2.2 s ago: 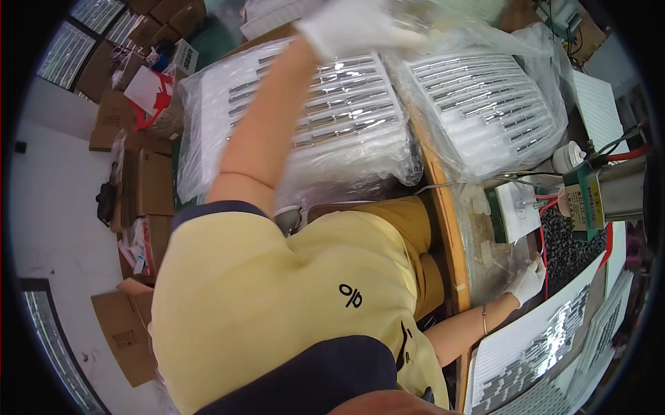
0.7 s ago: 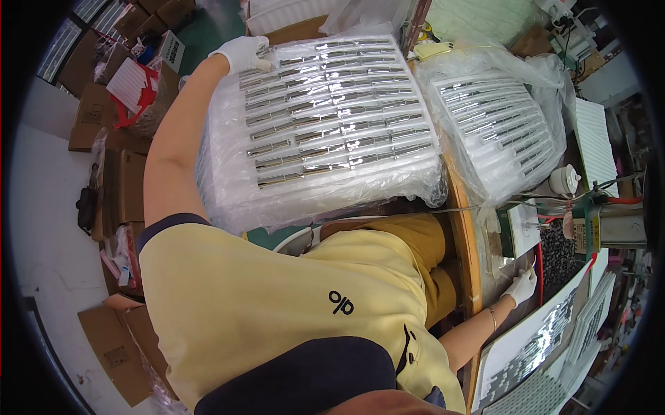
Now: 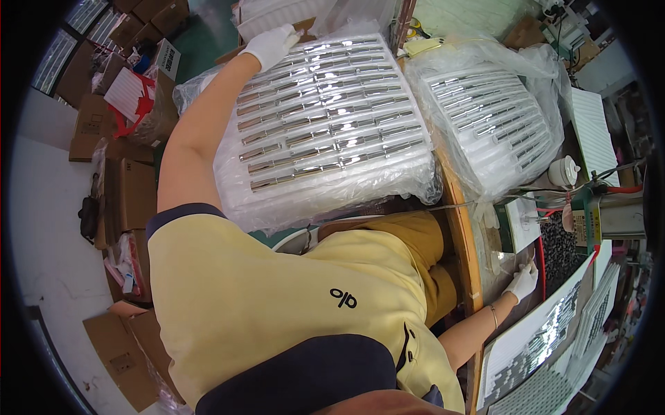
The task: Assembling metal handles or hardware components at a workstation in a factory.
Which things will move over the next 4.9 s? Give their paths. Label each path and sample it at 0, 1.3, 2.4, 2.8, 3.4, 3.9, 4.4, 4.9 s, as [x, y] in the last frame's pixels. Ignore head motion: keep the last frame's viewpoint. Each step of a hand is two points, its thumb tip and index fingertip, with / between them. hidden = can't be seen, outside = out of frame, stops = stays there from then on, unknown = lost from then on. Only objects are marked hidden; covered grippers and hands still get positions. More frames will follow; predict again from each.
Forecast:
metal tweezers: [533, 257] [531, 256] [529, 255] [529, 260] [543, 250] [543, 239] [541, 258] [555, 298]
chrome tube: hidden hidden hidden hidden [479, 123] [525, 232] [528, 236] [522, 250]
left hand: [297, 38]/[288, 38] [207, 70]/[209, 61] [246, 98]/[252, 90] [266, 85]/[264, 67] [471, 127]/[466, 116] [514, 229]/[518, 223] [518, 234]/[521, 227] [513, 251]/[518, 245]
right hand: [531, 263]/[530, 259] [529, 260]/[528, 256] [530, 260]/[531, 258] [528, 262]/[530, 261] [544, 253]/[541, 255] [541, 241]/[540, 244] [544, 259]/[542, 257] [552, 298]/[550, 301]

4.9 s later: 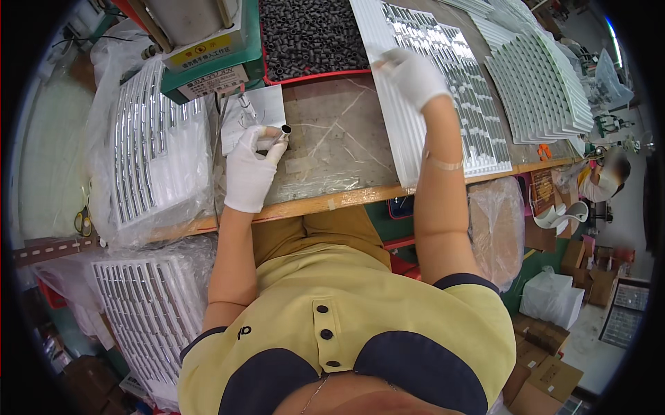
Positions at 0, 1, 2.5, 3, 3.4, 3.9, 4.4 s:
metal tweezers: [382, 62] [293, 120] [297, 122] [304, 95] [314, 67] [316, 65] [308, 135]
chrome tube assembly: [246, 106] [246, 106] [272, 155] [181, 144] [157, 140] [179, 145] [263, 150]
chrome tube: [283, 135] [268, 143] [247, 110] stops
chrome tube: hidden hidden hidden hidden hidden [200, 128] [288, 139]
left hand: [284, 143]/[279, 135] [281, 149]/[274, 138] [279, 173]/[276, 164] [187, 146]/[182, 139] [173, 141]/[161, 145] [205, 138]/[201, 132] [287, 144]/[281, 134]
right hand: [379, 70]/[386, 68] [277, 140]/[283, 124] [270, 152]/[265, 141] [306, 112]/[311, 105] [321, 70]/[324, 69] [322, 68]/[321, 67] [327, 133]/[328, 130]

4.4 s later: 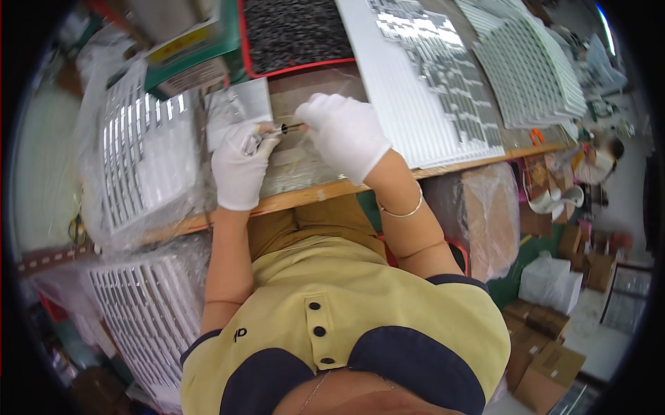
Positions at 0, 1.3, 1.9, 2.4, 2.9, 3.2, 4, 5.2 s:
metal tweezers: [295, 126] [270, 104] [243, 104] [279, 124] [317, 63] [326, 44] [316, 54] [457, 125]
chrome tube assembly: [250, 143] [216, 123] [167, 144] [241, 165] hidden hidden hidden hidden
chrome tube: [233, 106] [233, 106] [170, 128] [248, 155] hidden hidden hidden hidden
chrome tube: [276, 131] [229, 115] [238, 94] [234, 103] stops
chrome tube: hidden hidden hidden hidden hidden [145, 181] [258, 130] [287, 140]
bunch of assembled chrome tubes: hidden hidden hidden hidden [136, 201] [136, 190] [235, 138] [271, 147]
left hand: [275, 135]/[268, 126] [254, 121]/[233, 105] [186, 131]/[188, 128] [263, 166]/[242, 162] [147, 195]/[133, 200] [153, 182]/[143, 187] [258, 139]/[248, 130] [293, 149]/[285, 138]
right hand: [314, 122]/[315, 119] [255, 121]/[266, 107] [239, 119]/[250, 89] [257, 141]/[254, 131] [322, 72]/[326, 71] [329, 47]/[336, 50] [316, 59]/[321, 57] [452, 129]/[461, 130]

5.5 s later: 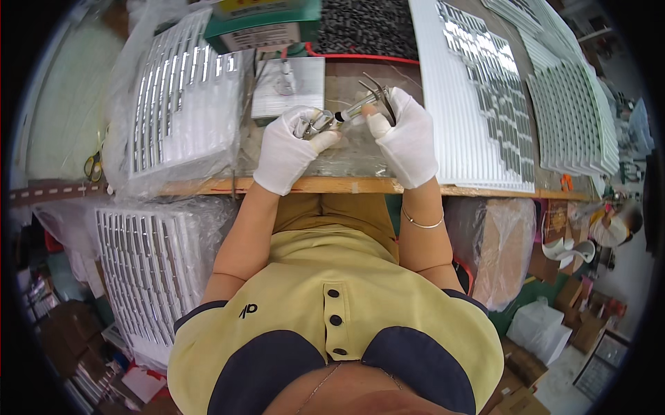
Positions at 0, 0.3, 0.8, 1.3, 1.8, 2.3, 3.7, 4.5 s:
metal tweezers: [378, 93] [349, 111] [313, 72] [312, 78] [320, 106] [371, 45] [490, 93] [341, 94]
chrome tube: [287, 75] [287, 75] [285, 70] [236, 104] [295, 140] hidden hidden hidden
chrome tube: [332, 120] [310, 121] [300, 70] [290, 70] stops
chrome tube: hidden hidden hidden hidden hidden [180, 97] [322, 114] [317, 117]
bunch of assembled chrome tubes: [313, 124] [293, 125] [279, 72] [229, 114] [290, 144] [170, 99] [297, 114] [293, 116]
silver inner tube insert: [359, 106] [334, 101] [314, 61] hidden hidden hidden hidden hidden
silver inner tube insert: hidden hidden hidden hidden hidden hidden [488, 89] [329, 98]
left hand: [339, 137]/[330, 123] [322, 134]/[311, 122] [294, 77]/[279, 69] [251, 107]/[257, 107] [300, 151]/[289, 139] [186, 104]/[167, 105] [326, 127]/[315, 113] [321, 130]/[309, 113]
right hand: [366, 111]/[371, 109] [335, 113]/[342, 104] [306, 82]/[316, 75] [302, 91]/[318, 68] [304, 126]/[305, 117] [370, 47]/[374, 46] [484, 96]/[486, 97] [337, 105]/[340, 90]

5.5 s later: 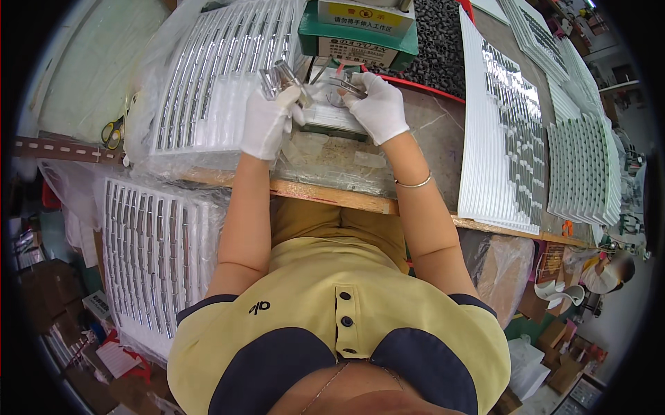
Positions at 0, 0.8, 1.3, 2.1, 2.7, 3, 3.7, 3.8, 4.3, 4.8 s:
metal tweezers: [345, 86] [366, 128] [407, 75] [387, 121] [413, 78] [401, 71] [445, 128] [503, 128] [469, 128] [372, 134]
chrome tube: hidden hidden [200, 104] [362, 120] [327, 119] [332, 118] [371, 135] [368, 135] [372, 130] [349, 131]
bunch of assembled chrome tubes: [273, 82] [303, 132] [190, 105] [340, 117] [306, 119] [311, 117] [351, 133] [348, 129] [349, 122] [334, 125]
silver inner tube insert: hidden hidden hidden hidden hidden hidden hidden hidden [478, 123] [371, 119]
left hand: [301, 90]/[302, 87] [307, 133]/[293, 121] [208, 114]/[193, 114] [356, 132]/[348, 115] [330, 133]/[321, 122] [333, 131]/[325, 119] [368, 144]/[364, 130] [367, 145]/[363, 132] [373, 143]/[365, 125] [367, 142]/[351, 119]
right hand: [340, 94]/[352, 80] [357, 132]/[365, 120] [413, 78]/[415, 82] [403, 126]/[399, 124] [418, 83]/[419, 85] [406, 79]/[406, 79] [449, 137]/[450, 130] [492, 135]/[497, 136] [468, 126]/[469, 126] [366, 138]/[371, 126]

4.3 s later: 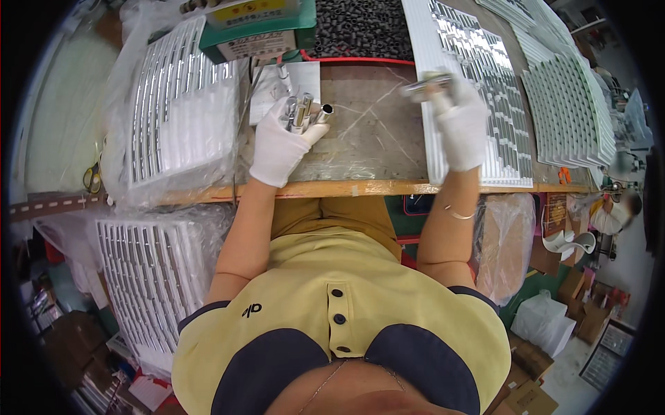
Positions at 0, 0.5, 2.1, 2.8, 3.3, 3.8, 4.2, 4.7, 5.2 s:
metal tweezers: [426, 89] [322, 118] [323, 125] [364, 104] [360, 102] [364, 100] [364, 102] [363, 96] [359, 94]
chrome tube: [323, 114] [297, 122] [281, 88] stops
bunch of assembled chrome tubes: [298, 112] [283, 118] [172, 242] [134, 342] [142, 346] [150, 348] [160, 353] [152, 351] [145, 350]
silver inner tube insert: [434, 82] [319, 104] hidden hidden hidden hidden hidden hidden hidden
left hand: [327, 127]/[316, 111] [319, 128]/[299, 108] [192, 263]/[176, 236] [140, 354]/[135, 346] [151, 355]/[146, 348] [157, 352]/[143, 345] [169, 349]/[149, 347] [154, 354]/[150, 352] [149, 354]/[144, 354]
right hand: [423, 87]/[426, 87] [317, 124]/[320, 111] [312, 139]/[305, 136] [350, 107]/[343, 108] [347, 105]/[339, 107] [348, 104]/[339, 104] [348, 104]/[339, 104] [350, 102]/[340, 102] [347, 97]/[339, 100]

